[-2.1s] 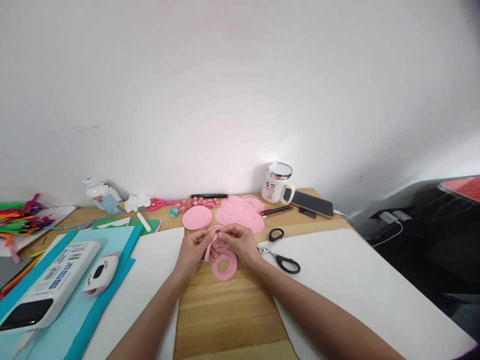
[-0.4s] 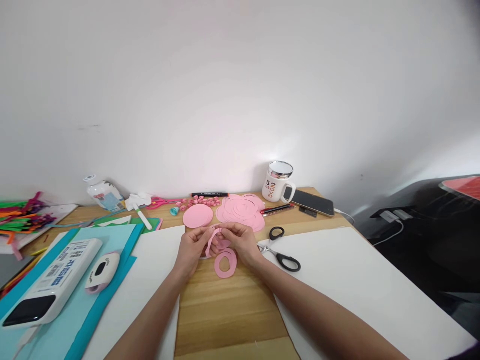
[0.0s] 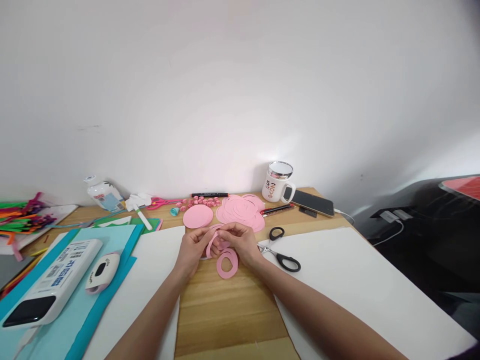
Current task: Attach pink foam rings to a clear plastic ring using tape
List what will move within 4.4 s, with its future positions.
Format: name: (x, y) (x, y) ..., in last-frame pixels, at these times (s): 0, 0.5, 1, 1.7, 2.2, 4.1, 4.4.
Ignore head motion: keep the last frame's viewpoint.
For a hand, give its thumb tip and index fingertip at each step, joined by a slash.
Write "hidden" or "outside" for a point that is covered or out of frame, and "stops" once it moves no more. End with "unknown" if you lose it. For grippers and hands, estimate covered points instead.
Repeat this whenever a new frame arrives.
left hand: (217, 231)/(219, 235) (217, 231)/(220, 233) (214, 226)/(216, 225) (217, 201)/(215, 207) (209, 195)/(210, 198) (205, 196)/(208, 201) (201, 199)/(203, 206)

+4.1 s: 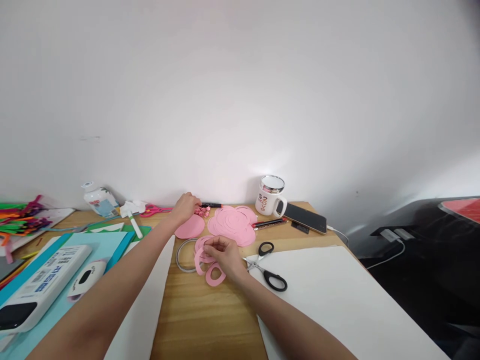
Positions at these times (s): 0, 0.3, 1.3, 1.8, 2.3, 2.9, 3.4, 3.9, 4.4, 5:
left hand: (199, 206)/(201, 211) (194, 209)/(196, 216) (207, 212)/(212, 209) (209, 209)/(208, 214) unknown
right hand: (204, 247)/(206, 247) (204, 247)/(206, 247) (204, 247)/(206, 246) (204, 246)/(206, 246) (204, 246)/(206, 246) (213, 241)/(214, 240) (210, 244)/(211, 242) (209, 244)/(210, 240) (211, 243)/(209, 238) (212, 241)/(210, 237)

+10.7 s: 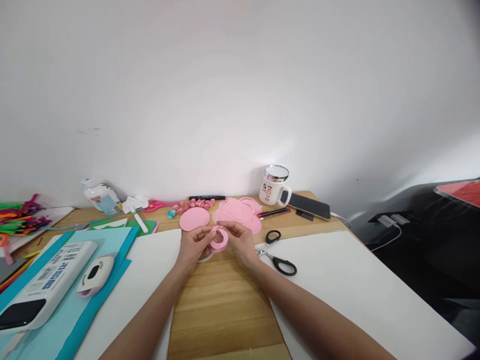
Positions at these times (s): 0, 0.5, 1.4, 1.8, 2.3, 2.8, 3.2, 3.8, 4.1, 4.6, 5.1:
left hand: (218, 232)/(219, 229) (219, 234)/(219, 231) (220, 233)/(219, 232) (219, 234)/(219, 230) (218, 231)/(219, 229) (218, 232)/(220, 234) (218, 232)/(219, 238) (213, 230)/(213, 233) (210, 227)/(209, 228) (221, 236)/(218, 233) (221, 237)/(218, 238)
right hand: (221, 231)/(220, 225) (220, 233)/(223, 230) (220, 231)/(221, 229) (221, 230)/(221, 228) (221, 229)/(219, 227) (220, 231)/(221, 228) (218, 234)/(221, 231) (212, 243)/(215, 229) (215, 237)/(219, 227) (222, 229)/(226, 223) (220, 231)/(224, 225)

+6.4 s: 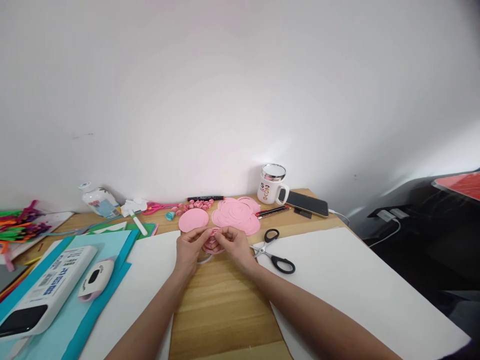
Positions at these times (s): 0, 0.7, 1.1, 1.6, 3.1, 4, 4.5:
left hand: (212, 232)/(211, 228) (213, 232)/(212, 228) (212, 231)/(210, 228) (213, 232)/(212, 228) (213, 233)/(216, 229) stops
right hand: (214, 233)/(214, 237) (216, 232)/(213, 233) (213, 235)/(213, 235) (217, 231)/(219, 227) (218, 231)/(217, 230) (215, 237)/(216, 237) (217, 236)/(219, 237)

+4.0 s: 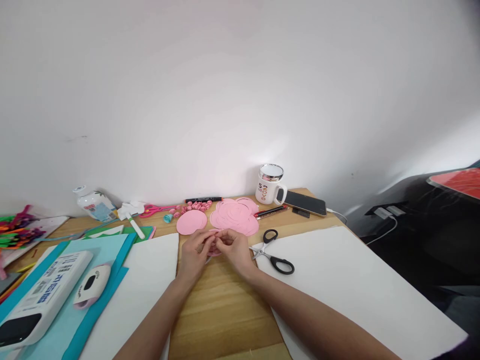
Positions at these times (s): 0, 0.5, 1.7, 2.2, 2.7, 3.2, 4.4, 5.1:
thin white tape roll: (207, 261) (207, 261) (207, 261) (207, 261) (194, 255) (194, 241) (188, 237) (182, 235)
left hand: (214, 238)/(219, 233) (215, 239)/(218, 230) (214, 238)/(214, 226) (213, 237)/(217, 232) (190, 227)/(189, 219) (174, 225)/(171, 215) (180, 227)/(181, 221) (176, 230)/(175, 225)
right hand: (214, 239)/(215, 239) (215, 237)/(217, 239) (216, 237)/(218, 238) (216, 237)/(216, 237) (199, 272)/(197, 268) (213, 237)/(208, 242) (212, 245)/(205, 231) (217, 231)/(215, 236)

